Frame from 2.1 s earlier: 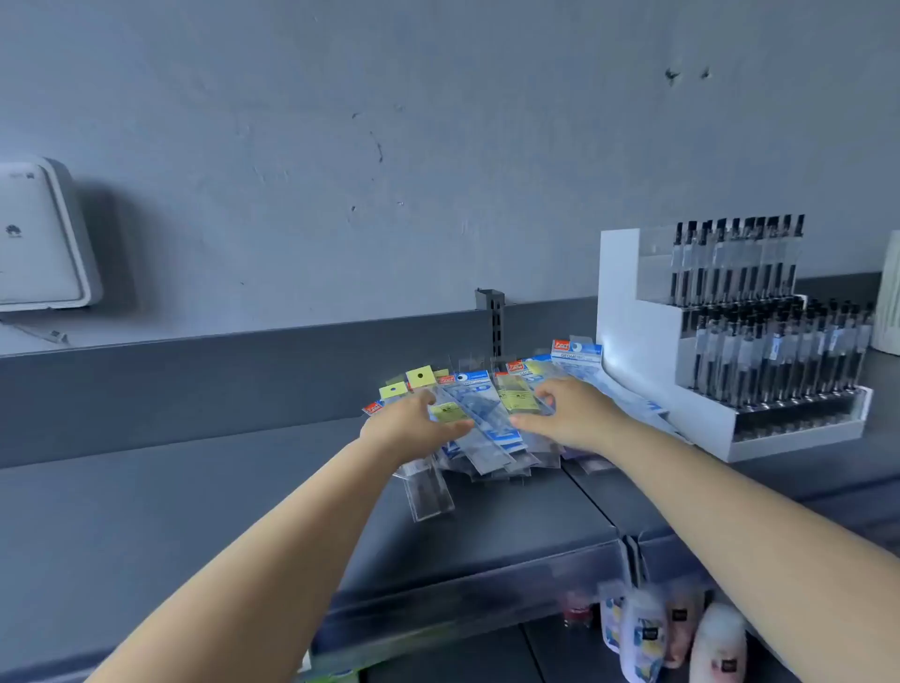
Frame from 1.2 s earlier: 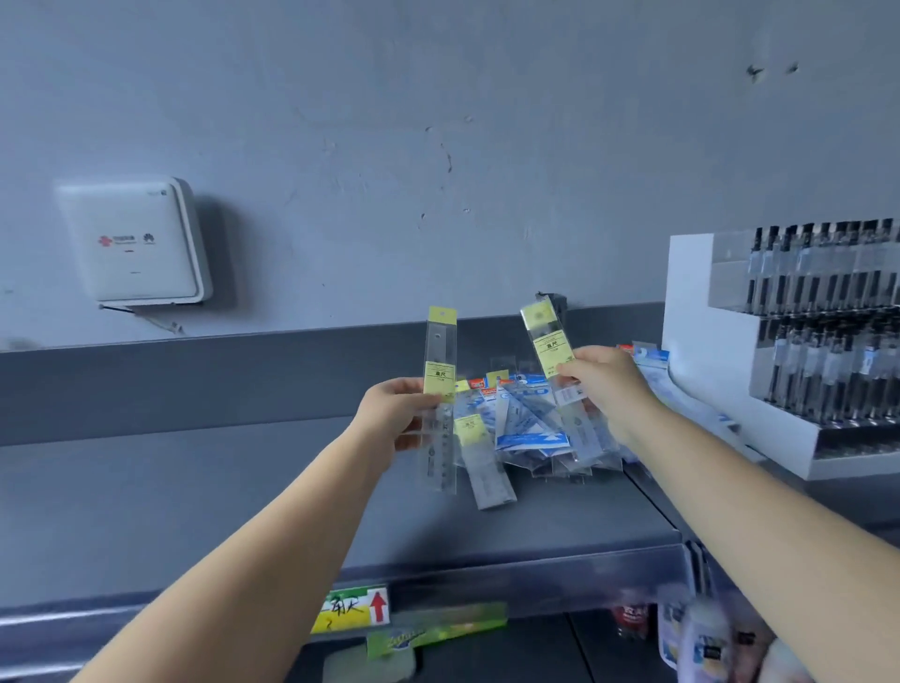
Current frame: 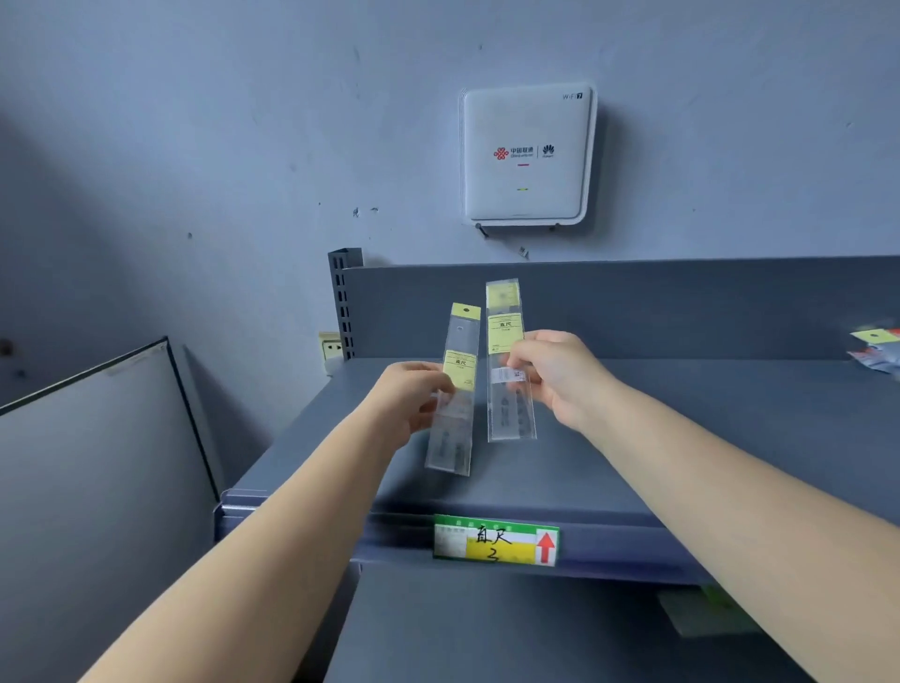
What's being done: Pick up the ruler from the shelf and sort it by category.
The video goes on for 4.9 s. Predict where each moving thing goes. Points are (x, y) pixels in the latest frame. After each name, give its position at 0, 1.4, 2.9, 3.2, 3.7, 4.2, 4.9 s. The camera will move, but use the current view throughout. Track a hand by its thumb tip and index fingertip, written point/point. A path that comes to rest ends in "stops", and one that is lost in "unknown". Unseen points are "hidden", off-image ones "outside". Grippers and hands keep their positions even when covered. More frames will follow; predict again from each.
ruler in yellow-label sleeve: (508, 360) hidden (473, 422) (473, 422) (473, 422) hidden hidden
ruler in yellow-label sleeve: outside outside (816, 378) (602, 366) (440, 407) (455, 440) hidden
clear plastic ruler: hidden hidden outside (692, 329) (483, 330) hidden hidden
left hand: (449, 394)/(456, 383) outside (791, 382)/(793, 359) (589, 373)/(592, 350) (435, 366)/(413, 345) (494, 377)/(494, 364) outside
right hand: (511, 368)/(501, 354) outside outside (690, 385)/(692, 363) (477, 377)/(476, 358) (569, 370)/(566, 358) outside

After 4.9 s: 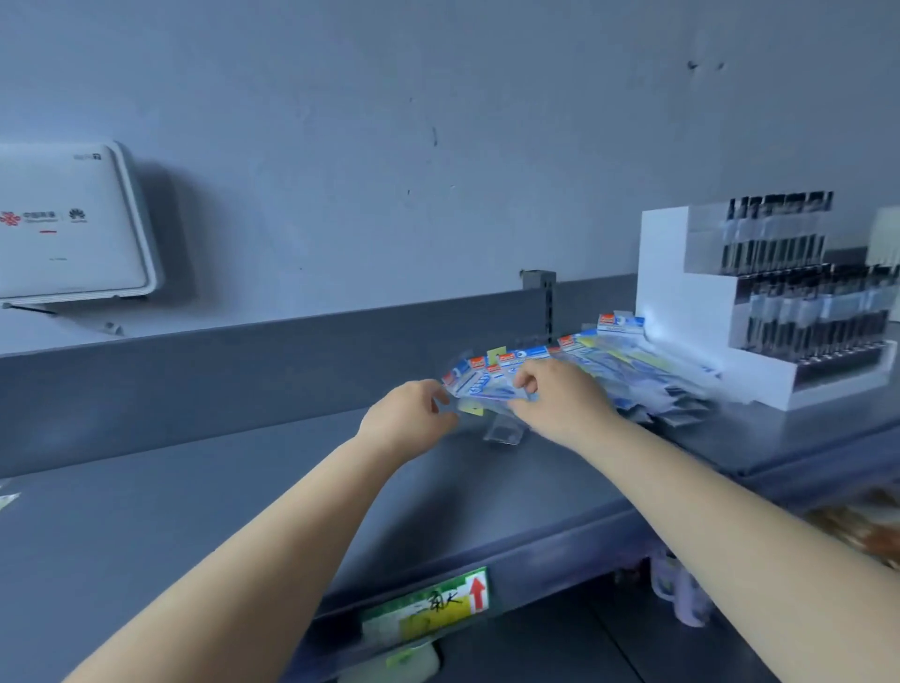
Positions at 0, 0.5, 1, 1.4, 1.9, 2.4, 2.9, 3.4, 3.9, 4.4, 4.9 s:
blue set square pack: (523, 373) (548, 384) (532, 366) (464, 368) (367, 465) stops
ruler in yellow-label sleeve: hidden (603, 385) (601, 370) (538, 354) (382, 387) (88, 460) outside outside outside hidden hidden
left hand: (453, 408)/(447, 400) (563, 389)/(511, 381) (525, 378)/(523, 378) (445, 395)/(457, 384) (303, 451)/(278, 432) outside outside (51, 470)/(73, 447) (425, 422)/(421, 403) (561, 385)/(541, 374) (566, 377)/(524, 358)
right hand: (516, 395)/(513, 385) (599, 388)/(618, 388) (619, 361)/(611, 367) (561, 369)/(559, 360) (395, 419)/(392, 404) (42, 511)/(28, 490) outside (168, 451)/(181, 422) (486, 407)/(487, 389) (635, 373)/(635, 366) (647, 365)/(659, 361)

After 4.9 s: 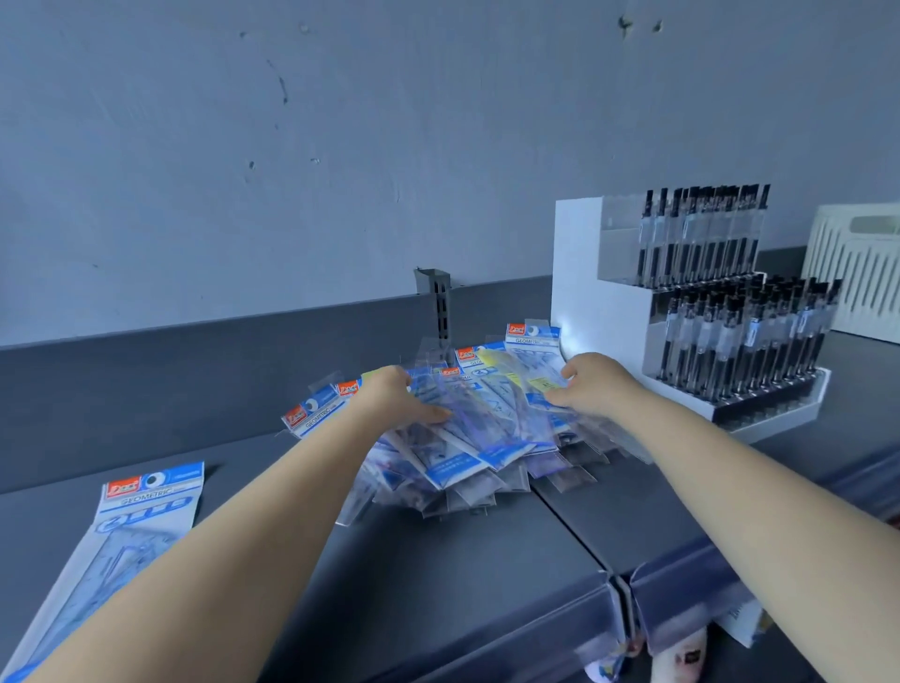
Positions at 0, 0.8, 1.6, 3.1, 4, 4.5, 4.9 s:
clear plastic ruler: hidden (301, 391) outside hidden hidden hidden hidden
ruler in yellow-label sleeve: (551, 390) (440, 426) outside outside stops
blue set square pack: (539, 355) (539, 355) (539, 355) (539, 355) (539, 355) (544, 365) (513, 366)
left hand: (449, 411)/(408, 382) (299, 445)/(301, 425) outside (4, 548)/(26, 511) (487, 393)/(471, 376) (551, 389)/(509, 384) (473, 368)/(472, 377)
right hand: (548, 395)/(566, 387) (441, 405)/(427, 392) outside (109, 539)/(136, 494) (559, 393)/(563, 377) (571, 400)/(607, 399) (574, 367)/(567, 380)

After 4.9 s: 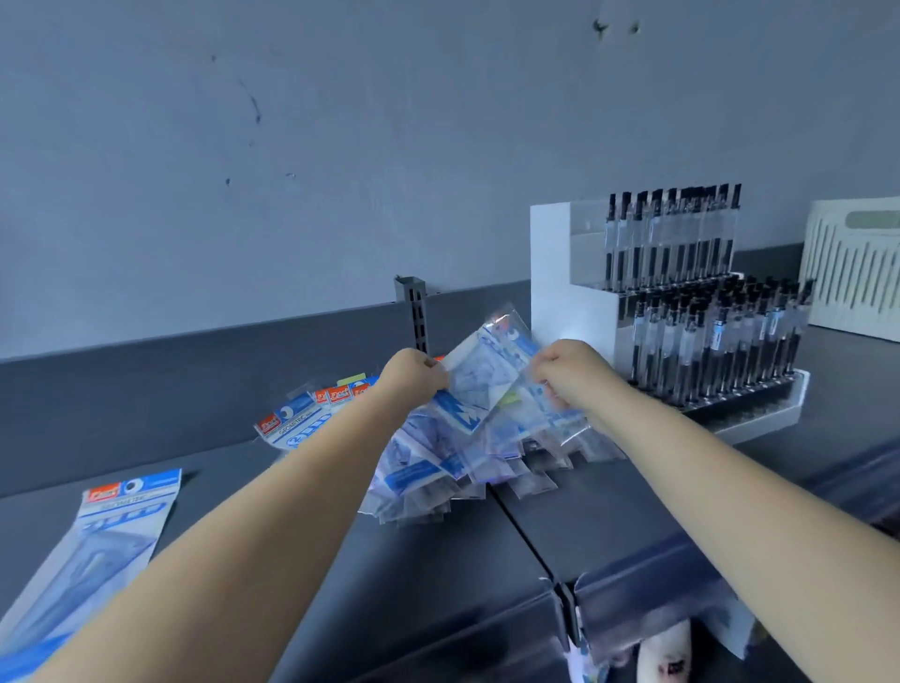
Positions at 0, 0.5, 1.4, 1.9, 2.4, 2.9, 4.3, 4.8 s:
blue set square pack: (482, 372) (215, 402) (91, 553) stops
clear plastic ruler: (551, 394) (317, 413) outside outside hidden hidden hidden hidden
purple-tinted clear ruler: hidden hidden hidden hidden hidden hidden (462, 413) (364, 372)
ruler in yellow-label sleeve: hidden (516, 404) (516, 404) (516, 404) (516, 404) (516, 404) (524, 387) (447, 361)
left hand: (443, 375)/(440, 384) (163, 469)/(180, 434) outside outside outside outside/(21, 473) (457, 409)/(426, 411) (351, 380)/(357, 379)
right hand: (543, 372)/(537, 385) (330, 430)/(313, 410) outside outside outside (78, 486)/(102, 460) (535, 388)/(545, 393) (459, 393)/(445, 379)

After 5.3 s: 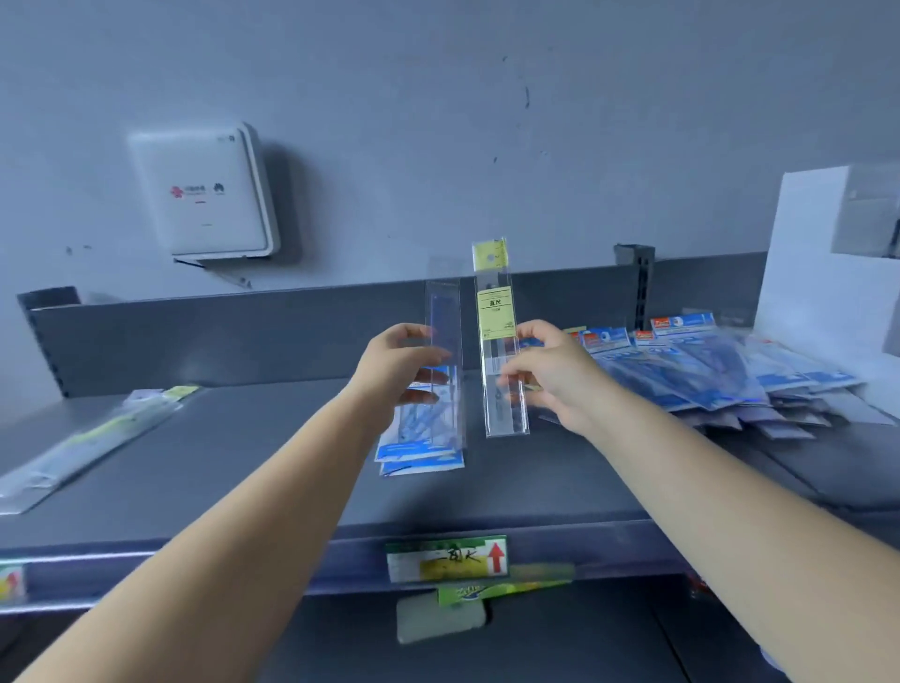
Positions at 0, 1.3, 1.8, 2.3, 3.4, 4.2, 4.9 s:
ruler in yellow-label sleeve: (499, 338) (96, 432) stops
purple-tinted clear ruler: hidden hidden hidden hidden (739, 366) (662, 330) (669, 346)
blue set square pack: hidden hidden hidden hidden (643, 383) (643, 383) (603, 381)
left hand: (441, 356)/(438, 335) (48, 394)/(68, 378) (167, 372)/(183, 358) (432, 379)/(430, 359) (661, 368)/(615, 357) (608, 367)/(580, 366) (602, 383)/(574, 391)
right hand: (507, 373)/(500, 342) (100, 384)/(139, 354) (210, 373)/(226, 354) (466, 399)/(473, 360) (703, 371)/(745, 358) (679, 338)/(666, 335) (673, 348)/(666, 341)

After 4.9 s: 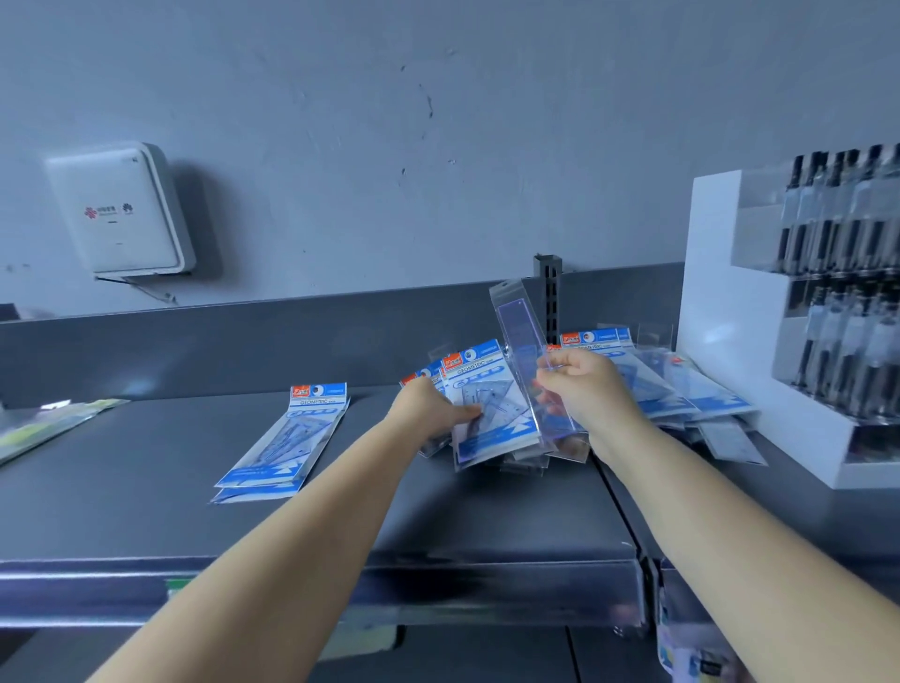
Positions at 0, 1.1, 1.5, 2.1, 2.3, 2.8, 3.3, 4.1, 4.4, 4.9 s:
purple-tinted clear ruler: (534, 369) (330, 367) (185, 379) outside outside outside outside hidden hidden hidden
blue set square pack: (488, 403) (322, 389) (311, 436) stops
blue set square pack: hidden (483, 396) (483, 396) (483, 396) (483, 396) (483, 396) (483, 396) (488, 404) (487, 397) (427, 354)
left hand: (481, 405)/(451, 413) (297, 381)/(290, 383) (161, 396)/(165, 392) outside outside (4, 406)/(18, 394) (185, 392)/(190, 382) (495, 414)/(455, 404) (482, 417)/(448, 388) (399, 378)/(403, 379)
right hand: (542, 371)/(534, 363) (338, 378)/(336, 368) (206, 398)/(202, 380) outside outside (34, 401)/(53, 389) (207, 398)/(222, 378) (544, 407)/(561, 390) (535, 406)/(568, 392) (487, 400)/(524, 395)

